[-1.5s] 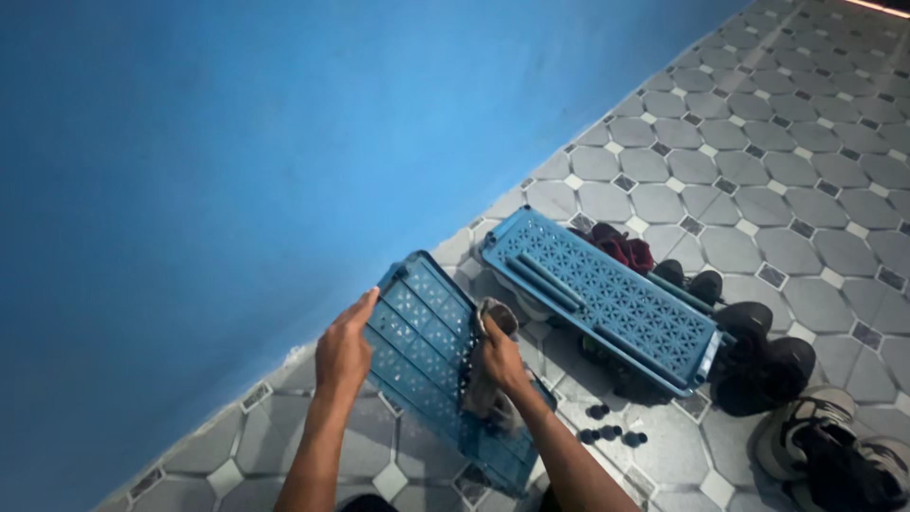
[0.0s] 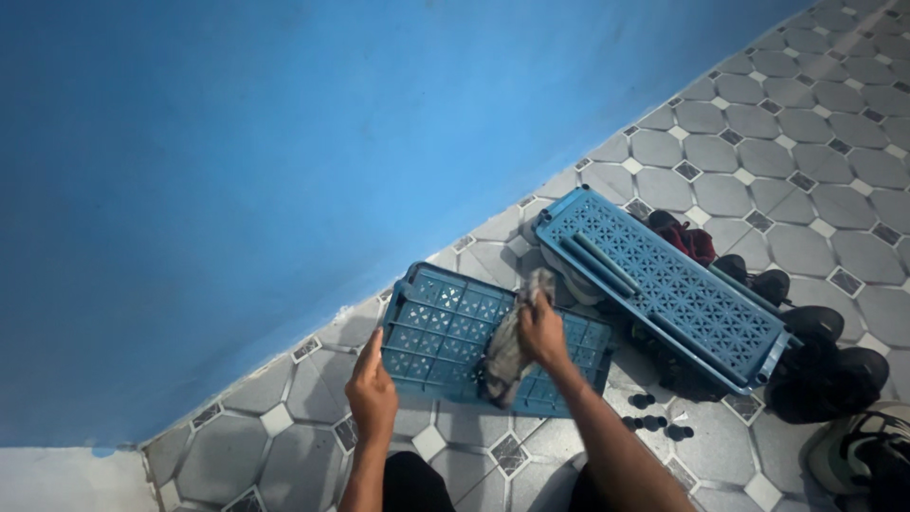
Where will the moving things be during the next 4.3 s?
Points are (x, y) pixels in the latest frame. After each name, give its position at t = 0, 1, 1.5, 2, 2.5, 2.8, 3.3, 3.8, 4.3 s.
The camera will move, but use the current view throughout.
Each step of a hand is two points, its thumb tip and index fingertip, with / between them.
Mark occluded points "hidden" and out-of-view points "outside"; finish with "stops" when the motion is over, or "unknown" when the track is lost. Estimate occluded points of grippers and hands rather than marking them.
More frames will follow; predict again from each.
blue plastic shelf panel: (483, 341) (478, 347) (510, 342) (479, 349) (478, 352) (477, 353) (481, 356) (484, 354) (474, 359)
striped cleaning cloth: (512, 341) (496, 344) (474, 347) (496, 329) (482, 366) (496, 358) (560, 342) (532, 320) (503, 337)
left hand: (377, 360)/(377, 329) (451, 297)/(455, 295) (449, 303)/(457, 295) (434, 315)/(449, 307) (428, 312)/(445, 305) (428, 319)/(443, 311) (436, 318)/(438, 318) (435, 315)/(445, 313) (426, 313)/(437, 311)
right hand: (522, 303)/(533, 283) (491, 306)/(499, 298) (469, 342)/(468, 307) (494, 343)/(483, 318) (485, 348)/(485, 314) (516, 333)/(517, 307) (567, 321)/(574, 313) (513, 339)/(512, 320) (501, 342)/(495, 324)

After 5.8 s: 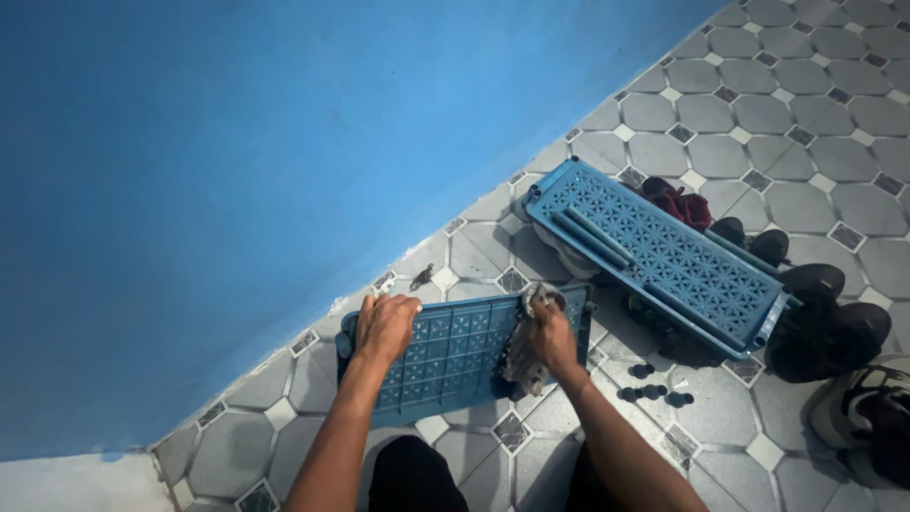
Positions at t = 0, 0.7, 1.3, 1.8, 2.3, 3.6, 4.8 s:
blue plastic shelf panel: (464, 353) (458, 349) (454, 355) (450, 351) (441, 354) (439, 357) (443, 364)
striped cleaning cloth: (526, 341) (511, 338) (519, 342) (550, 340) (529, 312) (521, 330) (567, 343)
left hand: (411, 307)/(415, 310) (417, 301)/(417, 301) (404, 307)/(412, 307) (396, 305)/(402, 309) (394, 305)/(398, 307) (390, 306)/(395, 311) (377, 319)/(383, 324)
right hand: (534, 321)/(530, 305) (512, 333)/(508, 311) (522, 332)/(520, 313) (562, 323)/(556, 303) (520, 322)/(514, 311) (518, 331)/(515, 308) (599, 320)/(595, 310)

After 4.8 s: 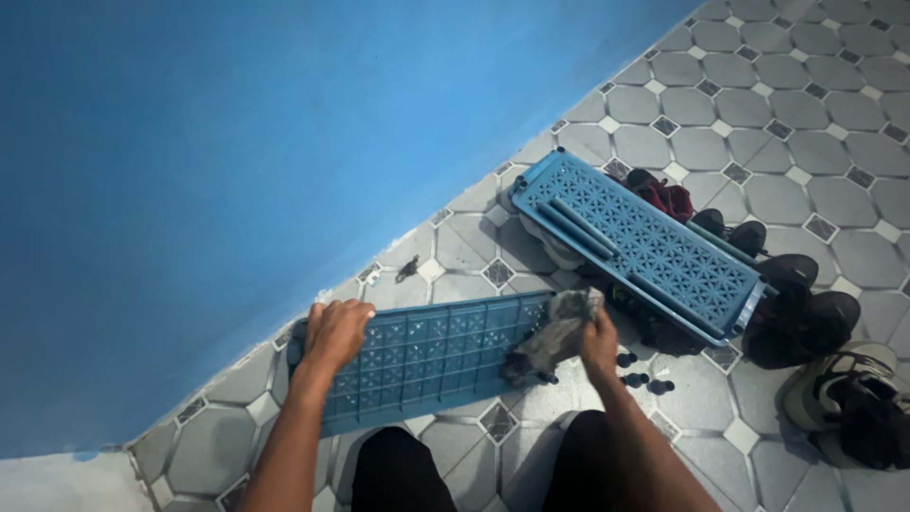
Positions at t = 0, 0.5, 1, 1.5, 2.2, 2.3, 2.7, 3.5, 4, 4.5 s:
blue plastic shelf panel: (431, 360) (429, 351) (426, 347) (426, 345) (426, 350) (425, 349) (425, 346) (445, 289) (457, 262) (472, 263)
striped cleaning cloth: (555, 338) (554, 345) (549, 343) (531, 341) (530, 336) (524, 334) (511, 330) (594, 328) (577, 299) (580, 320)
left hand: (364, 315)/(371, 320) (367, 306)/(373, 309) (369, 303)/(374, 302) (366, 302)/(372, 302) (367, 305)/(375, 306) (371, 304)/(377, 303) (373, 300)/(378, 300) (352, 258)/(361, 252) (352, 234)/(359, 228) (381, 232)/(389, 223)
right hand: (587, 315)/(583, 306) (562, 312)/(560, 301) (552, 318)/(547, 305) (539, 323)/(535, 312) (532, 331)/(526, 316) (522, 325)/(520, 313) (510, 323)/(504, 315) (610, 310)/(614, 305) (593, 283)/(596, 266) (618, 279)/(606, 276)

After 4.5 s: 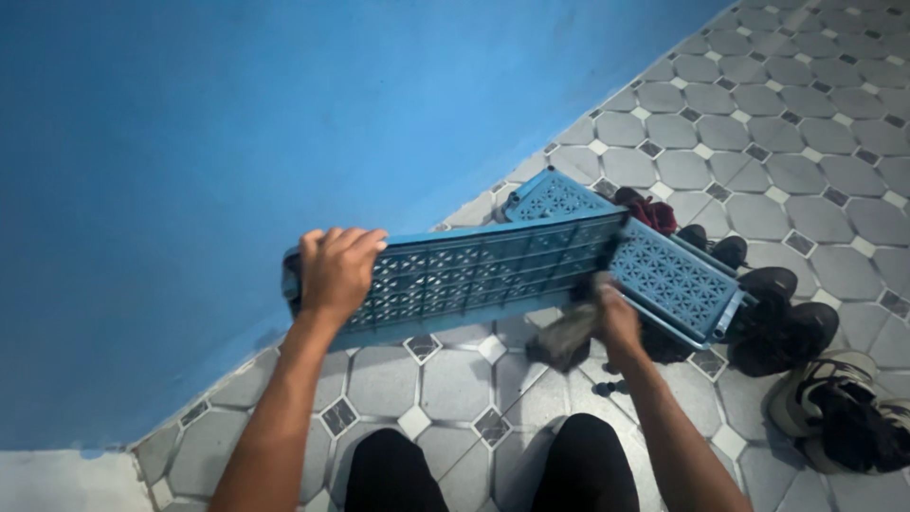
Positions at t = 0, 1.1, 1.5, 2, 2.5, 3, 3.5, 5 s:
blue plastic shelf panel: (464, 276) (474, 266) (488, 254) (483, 257) (482, 262) (484, 258) (505, 258) (540, 220)
striped cleaning cloth: (569, 333) (549, 325) (566, 302) (607, 307) (522, 333) (469, 352) (462, 365) (454, 383)
left hand: (376, 245)/(384, 236) (388, 236)/(394, 229) (386, 232)/(392, 222) (385, 231)/(390, 223) (391, 240)/(396, 234) (396, 241)/(402, 234) (418, 242)/(423, 237) (448, 232)/(449, 221)
right hand: (604, 293)/(593, 290) (546, 305)/(553, 296) (587, 294)/(580, 278) (606, 292)/(617, 263) (531, 311)/(538, 292) (472, 331)/(477, 308) (458, 354)/(468, 321) (429, 357)/(432, 344)

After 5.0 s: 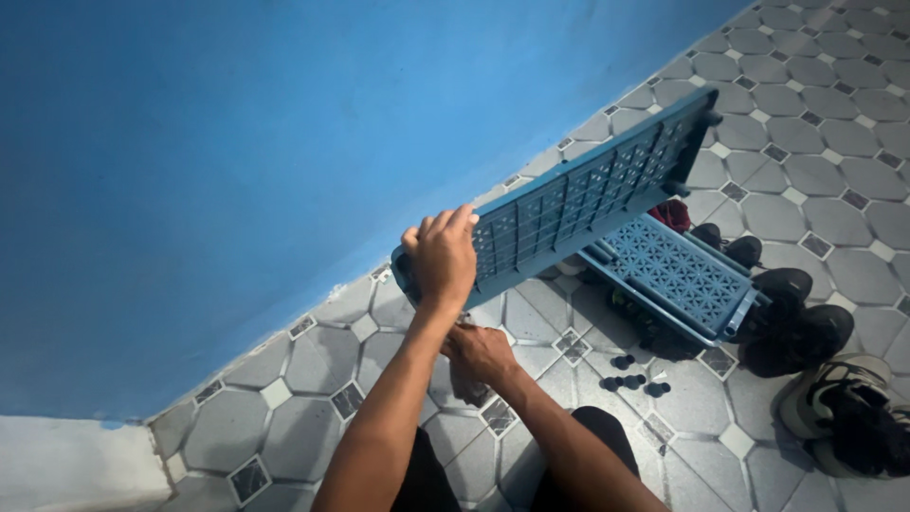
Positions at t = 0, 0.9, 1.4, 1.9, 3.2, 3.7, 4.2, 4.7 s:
blue plastic shelf panel: (562, 210) (497, 226) (483, 264) (515, 236) (516, 233) (496, 228) (469, 212) (502, 223)
striped cleaning cloth: (466, 373) (495, 360) (534, 312) (531, 315) (548, 289) (542, 287) (561, 277) (543, 269)
left hand: (469, 220)/(470, 209) (431, 225)/(432, 214) (437, 289)/(437, 271) (435, 306)/(423, 313) (451, 275)/(466, 275) (439, 269)/(451, 262) (411, 257)/(423, 249) (426, 254)/(439, 250)
right hand: (442, 345)/(446, 333) (515, 309)/(516, 315) (560, 264)/(547, 271) (562, 281)/(549, 280) (472, 294)/(467, 281) (484, 299)/(473, 279) (511, 300)/(507, 292) (478, 292)/(475, 279)

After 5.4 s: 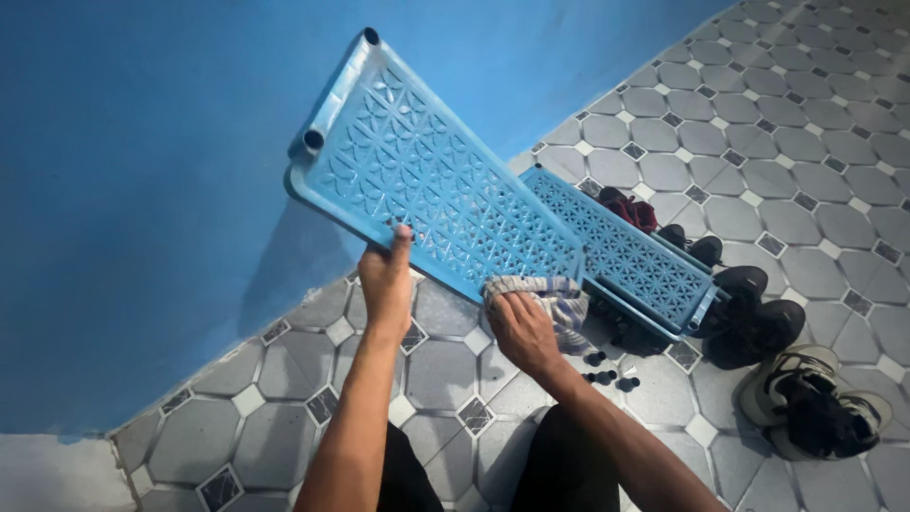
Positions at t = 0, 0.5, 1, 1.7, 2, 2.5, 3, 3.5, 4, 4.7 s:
blue plastic shelf panel: (438, 192) (451, 173) (435, 145) (472, 133) (481, 159) (498, 151) (510, 162) (495, 149) stops
striped cleaning cloth: (549, 304) (547, 300) (575, 287) (543, 306) (535, 310) (501, 341) (582, 318) (541, 301) (555, 287) (578, 297)
left hand: (405, 229)/(411, 247) (477, 261)/(479, 261) (449, 232)/(455, 224) (472, 239)/(469, 230) (495, 281)/(494, 275) (488, 277)/(489, 265) (479, 276)/(479, 263) (472, 263)/(473, 255) (480, 263)/(480, 248) (492, 276)/(494, 261)
right hand: (490, 316)/(493, 298) (483, 296)/(488, 278) (524, 314)/(533, 297) (497, 324)/(511, 309) (489, 321)/(497, 303) (514, 308)/(515, 301) (609, 278)/(593, 285) (480, 328)/(480, 319) (498, 324)/(498, 316) (535, 329)/(531, 313)

